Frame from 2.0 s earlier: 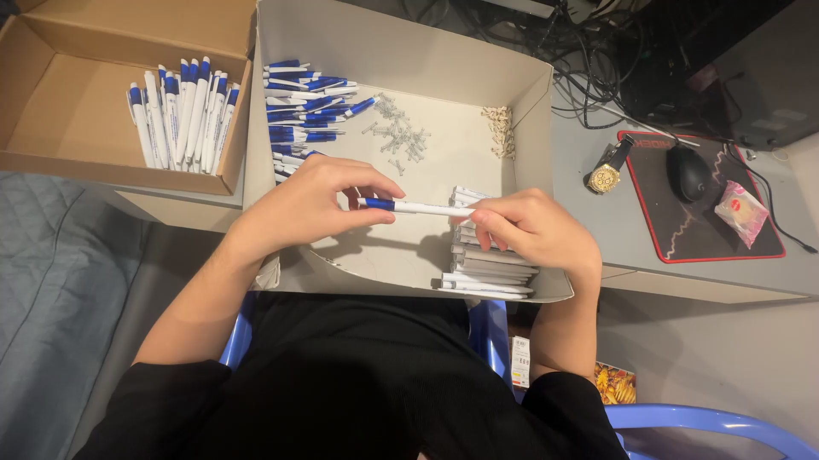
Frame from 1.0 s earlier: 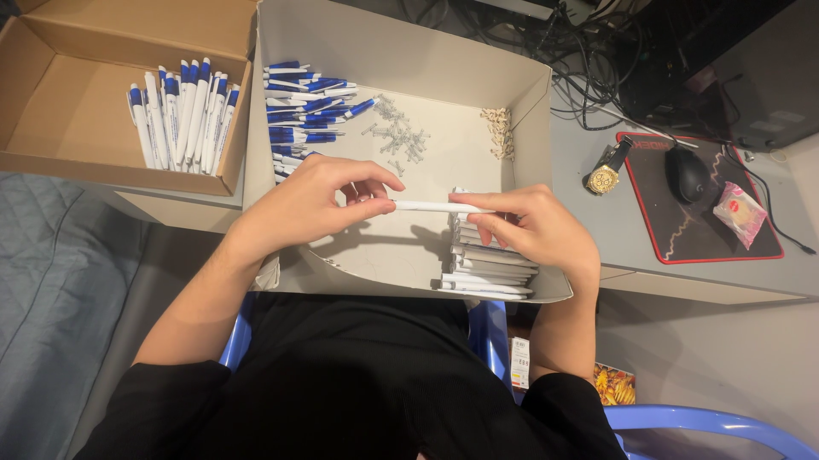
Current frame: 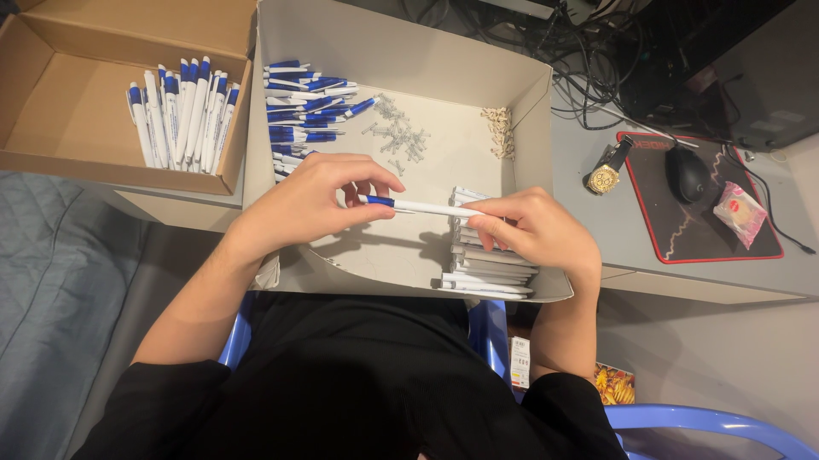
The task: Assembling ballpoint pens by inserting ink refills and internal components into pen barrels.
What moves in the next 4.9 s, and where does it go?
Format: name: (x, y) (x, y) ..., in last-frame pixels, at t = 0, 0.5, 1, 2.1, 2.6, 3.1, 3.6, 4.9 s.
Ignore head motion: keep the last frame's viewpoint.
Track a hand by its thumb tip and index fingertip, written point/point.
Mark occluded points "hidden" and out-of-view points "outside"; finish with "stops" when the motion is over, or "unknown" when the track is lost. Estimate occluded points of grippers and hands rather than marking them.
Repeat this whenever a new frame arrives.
right hand: (479, 220)/(458, 217) (475, 214)/(481, 249) (473, 212)/(476, 244) (475, 218)/(456, 211) (473, 219)/(456, 214) (469, 222)/(454, 218) (474, 215)/(456, 196) (474, 219)/(461, 221)

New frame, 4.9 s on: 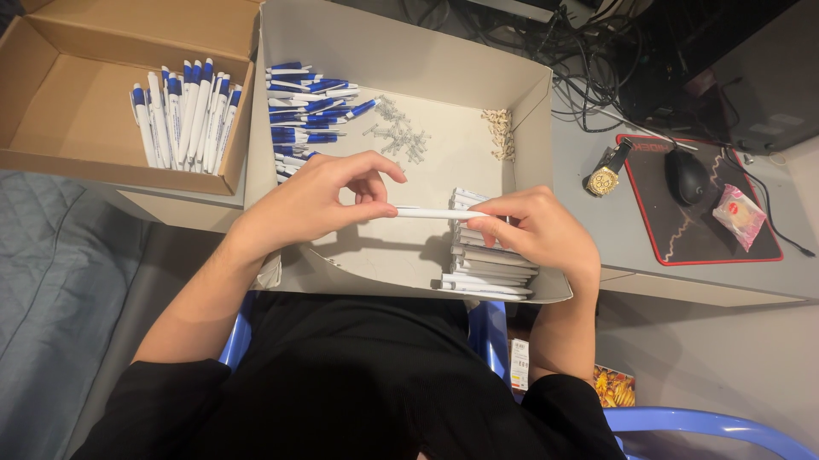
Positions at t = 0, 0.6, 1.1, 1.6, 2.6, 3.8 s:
white ballpoint pen with blue grip: (425, 213) (425, 214) (426, 211) (430, 210) (427, 212) (165, 54)
left hand: (394, 215)/(404, 184) (395, 216)/(404, 186) (397, 224)/(407, 190) (391, 200)/(409, 198) (393, 214)/(405, 185) (189, 7)/outside
right hand: (475, 220)/(461, 222) (471, 213)/(487, 250) (481, 212)/(462, 214) (474, 215)/(456, 205) (476, 222)/(467, 229) (472, 224)/(466, 228)

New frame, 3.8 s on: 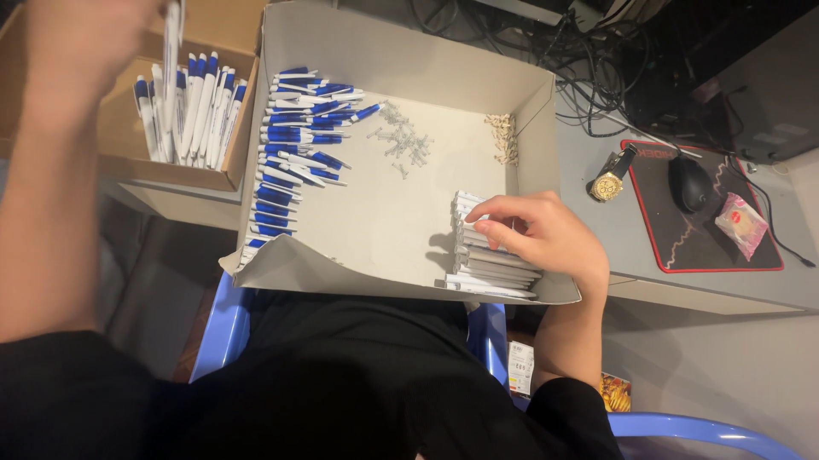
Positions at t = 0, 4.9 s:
right hand: (477, 225)/(471, 229) outside

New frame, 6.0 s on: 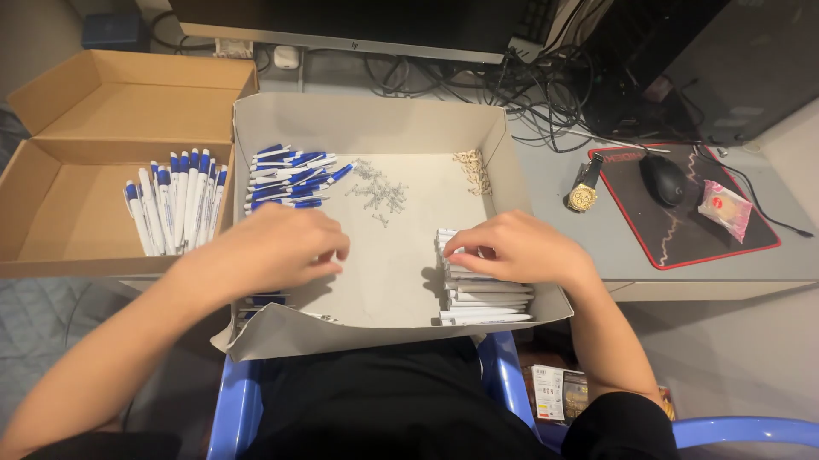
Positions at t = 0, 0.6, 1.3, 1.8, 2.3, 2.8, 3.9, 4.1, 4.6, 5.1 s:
thin white ink refill: hidden hidden hidden (404, 245) (461, 239) (463, 242) (470, 250) (471, 250) (478, 234) (482, 227)
left hand: (334, 268)/(327, 263) (308, 317)/(313, 311) (306, 319)/(304, 322) (380, 257)/(367, 258) (419, 257)/(416, 250) (374, 222)/(386, 210) (379, 217)/(384, 216) (377, 213)/(383, 213) (429, 208)/(432, 205) (443, 217)/(447, 211)
right hand: (458, 257)/(451, 259) (460, 274)/(451, 274) (459, 297)/(462, 292) (453, 277)/(445, 272) (458, 241)/(425, 236) (460, 233)/(458, 255) (464, 245)/(482, 260) (464, 247)/(482, 265) (467, 233)/(440, 231) (475, 223)/(449, 217)

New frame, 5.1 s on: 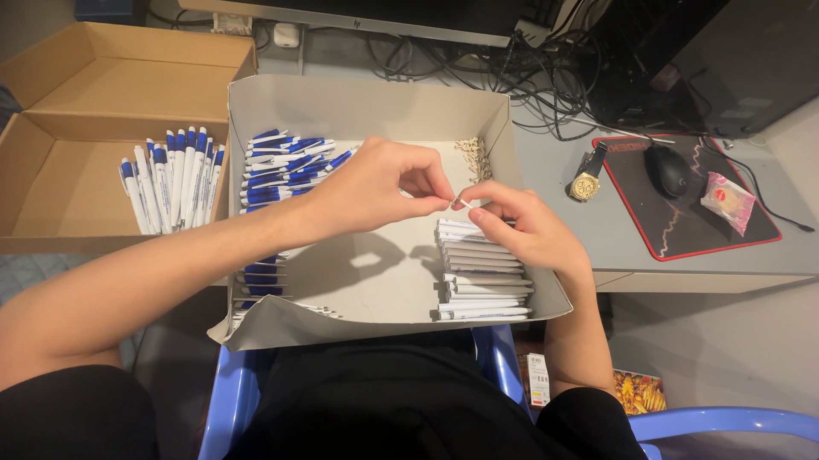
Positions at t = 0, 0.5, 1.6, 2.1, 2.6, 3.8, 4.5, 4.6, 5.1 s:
white pen barrel: hidden hidden hidden hidden hidden hidden (443, 185) (444, 181) (425, 204)
left hand: (444, 203)/(449, 198) (445, 202)/(448, 194) (448, 199)/(451, 192) (458, 216)/(456, 212) (419, 206)/(433, 188) (430, 232)/(437, 222) (440, 191)/(443, 184) (441, 186)/(444, 176) (435, 212)/(438, 203)
right hand: (477, 211)/(450, 204) (479, 213)/(456, 207) (483, 212)/(461, 207) (474, 219)/(456, 214) (473, 219)/(468, 214) (470, 224)/(460, 222) stops

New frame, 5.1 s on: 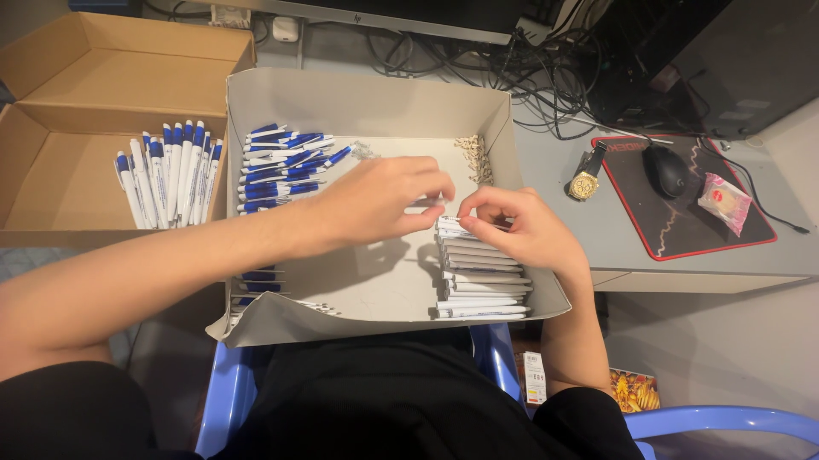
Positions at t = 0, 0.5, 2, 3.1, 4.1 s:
white pen barrel: (426, 202) (412, 221) (422, 214) (398, 223) hidden
left hand: (436, 209)/(439, 201) (431, 220)/(433, 218) (435, 219)/(424, 214) (410, 228)/(403, 222) (399, 225)/(388, 230)
right hand: (470, 220)/(459, 219) (470, 219)/(458, 217) (467, 221)/(457, 194) (477, 164)/(484, 166) (479, 174)/(481, 165)

